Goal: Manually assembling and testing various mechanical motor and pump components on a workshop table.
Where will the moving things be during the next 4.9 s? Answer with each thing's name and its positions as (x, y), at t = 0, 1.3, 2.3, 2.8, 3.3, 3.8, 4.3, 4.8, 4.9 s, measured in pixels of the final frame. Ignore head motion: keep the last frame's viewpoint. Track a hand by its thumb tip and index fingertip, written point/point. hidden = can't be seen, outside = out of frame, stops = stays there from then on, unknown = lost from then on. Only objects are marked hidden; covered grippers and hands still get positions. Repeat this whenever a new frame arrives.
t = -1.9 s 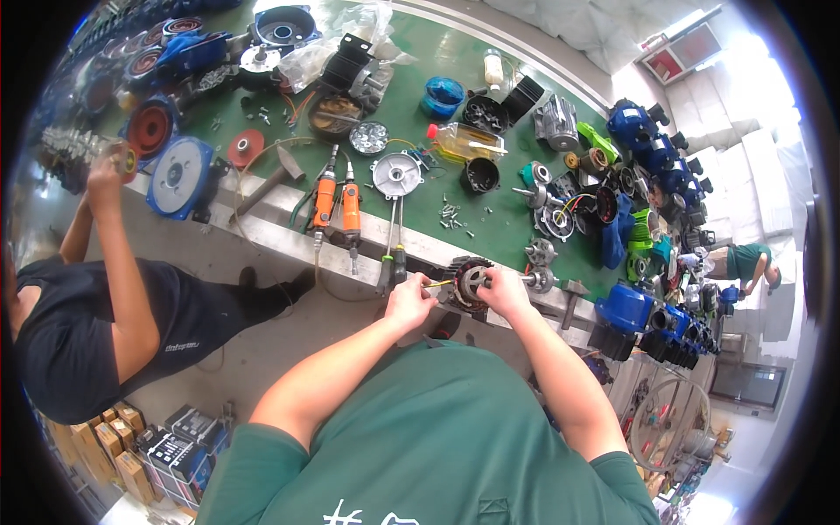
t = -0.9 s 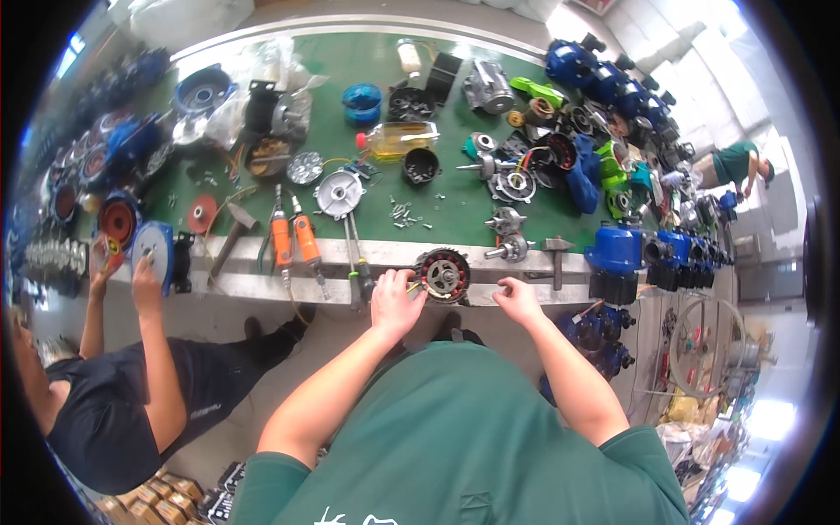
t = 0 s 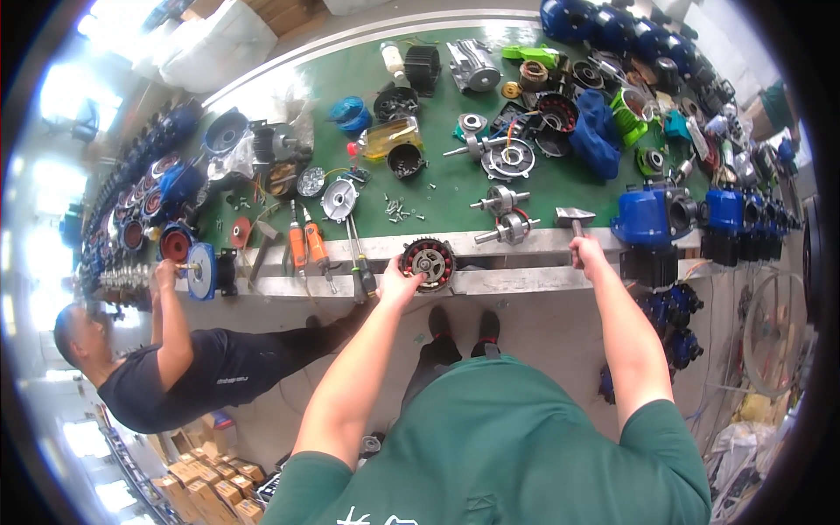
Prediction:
small steel hammer with dark handle: (577, 228) (436, 262) (430, 264) (429, 262) (434, 266) (431, 270) (434, 259) (571, 221) (585, 226)
left hand: (424, 278)/(397, 254) (437, 270)/(411, 259) (434, 269)/(411, 259) (436, 268)/(411, 259) (434, 267)/(412, 259) (435, 267)/(414, 261) (435, 269)/(416, 260) (417, 273)/(401, 261) (403, 269)/(392, 260)
right hand: (572, 245)/(573, 244) (456, 272)/(467, 264) (451, 272)/(464, 265) (448, 271)/(462, 263) (451, 273)/(465, 265) (449, 276)/(466, 269) (453, 274)/(467, 266) (571, 228)/(567, 237) (588, 226)/(581, 238)

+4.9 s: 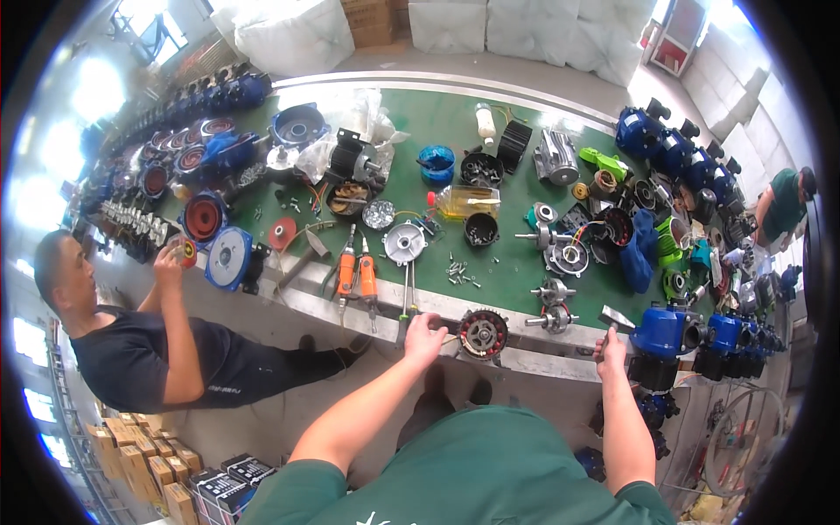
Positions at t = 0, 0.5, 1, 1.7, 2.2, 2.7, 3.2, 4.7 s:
small steel hammer with dark handle: (613, 328) (597, 337) stops
round silver motor end cover: (404, 243) (403, 239) (463, 267) (496, 320) (499, 336) (477, 328) (474, 329) (482, 333)
left hand: (445, 328)/(435, 315) (411, 265)/(407, 255) (437, 269)/(442, 265) (481, 310)/(493, 309) (452, 339)/(450, 333) (459, 341)/(460, 339) unknown
right hand: (611, 327)/(603, 336) (587, 388)/(597, 381) (524, 350)/(540, 314) (493, 362)/(518, 303) (505, 370)/(516, 321) (493, 357)/(491, 315) (492, 360)/(490, 317) (506, 310)/(502, 328)

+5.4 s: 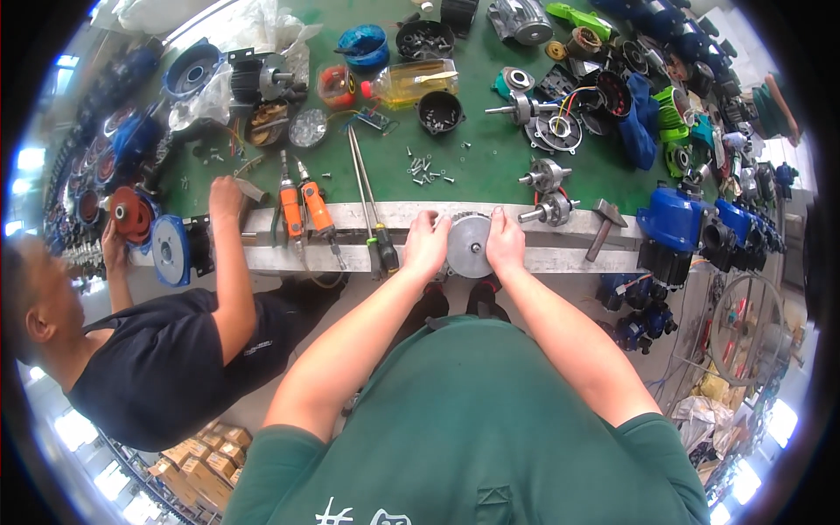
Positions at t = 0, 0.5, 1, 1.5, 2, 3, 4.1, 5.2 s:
round lime green housing cap: (679, 159) (679, 159) (679, 159) (679, 159) (679, 159) (679, 159) (679, 159) (663, 168)
left hand: (449, 218)/(434, 216) (449, 208)/(445, 218) (456, 216)/(451, 224) (458, 216)/(455, 224) (455, 219)/(451, 226) (449, 224)/(447, 229) (493, 248)/(491, 228) (486, 257)/(486, 236)

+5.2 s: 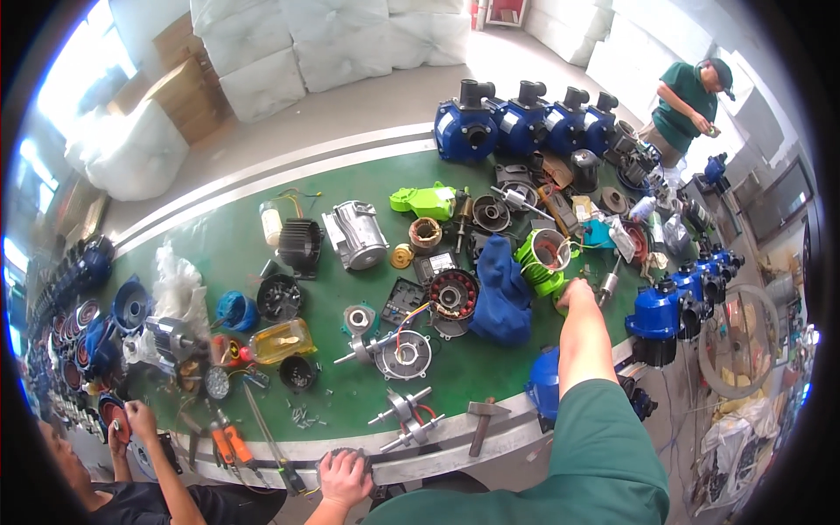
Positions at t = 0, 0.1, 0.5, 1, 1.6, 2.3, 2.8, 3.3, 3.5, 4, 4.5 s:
round lime green housing cap: (563, 299) (564, 300) (570, 301) (568, 296) (455, 433) (416, 470) (377, 473) (341, 480) stops
left hand: (368, 476)/(362, 461) (367, 477)/(361, 462) (368, 476)/(363, 461) (375, 472)/(365, 458) (328, 486)/(318, 478) (346, 492)/(337, 490) (344, 492)/(336, 492) stops
right hand: (559, 309)/(576, 286) (558, 308)/(576, 285) (563, 302)/(574, 297) (570, 287)/(576, 294) (479, 441)/(455, 423) (439, 473)/(419, 465) (379, 495)/(381, 458) (359, 499)/(333, 479) (364, 500)/(338, 474) (364, 499)/(344, 459) (363, 499)/(346, 457)

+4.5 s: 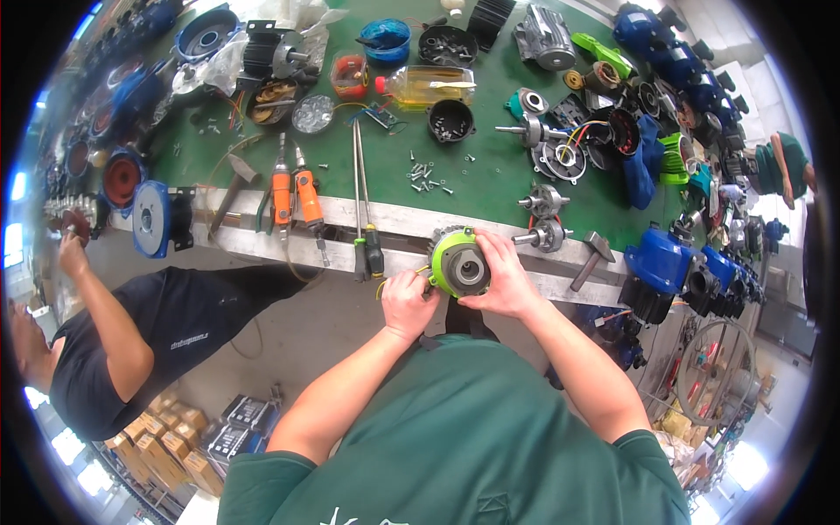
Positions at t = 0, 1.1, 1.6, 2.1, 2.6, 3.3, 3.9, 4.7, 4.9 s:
small steel hammer with dark handle: (592, 259) (592, 259) (592, 259) (592, 259) (592, 259) (594, 253) (509, 268) (489, 267) (485, 261)
left hand: (434, 290)/(425, 290) (428, 281)/(421, 279) (433, 280)/(424, 282) (434, 282)/(425, 284) (436, 288)/(430, 279) (423, 279)/(419, 273) (427, 270)/(422, 266) stops
right hand: (468, 299)/(479, 235) (460, 286)/(467, 234) (461, 285)/(469, 234) (465, 287)/(470, 237) (499, 273)/(514, 227) (578, 258)/(580, 262) (513, 283)/(517, 278) (498, 281)/(509, 280) (494, 276)/(508, 276)

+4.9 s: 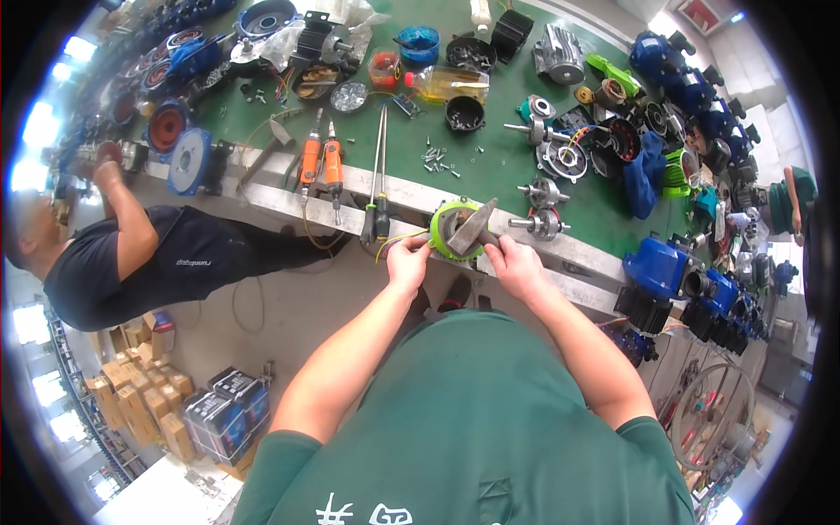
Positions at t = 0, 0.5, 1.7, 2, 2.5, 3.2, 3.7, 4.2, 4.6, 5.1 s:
small steel hammer with dark handle: (480, 234) (484, 235) (484, 237) (475, 233) (583, 261) (576, 276) stops
round lime green housing cap: (458, 228) (458, 228) (458, 228) (458, 228) (458, 228) (455, 228) (459, 234) (595, 210) (634, 230) (631, 225)
left hand: (430, 244)/(427, 242) (431, 249)/(432, 244) (431, 251)/(428, 245) (427, 259)/(426, 248) (422, 258)/(420, 246) (404, 257)/(401, 248) (407, 252)/(409, 244) (401, 243)/(398, 225) (408, 258)/(404, 247) (424, 260)/(418, 249)
right hand: (488, 249)/(502, 254) (489, 251)/(501, 255) (487, 252)/(500, 255) (481, 247)/(498, 252) (579, 265)/(570, 279) (447, 247)/(444, 229) (440, 244)/(448, 225) (575, 206)/(591, 196) (605, 234)/(619, 228) (511, 281)/(515, 272)

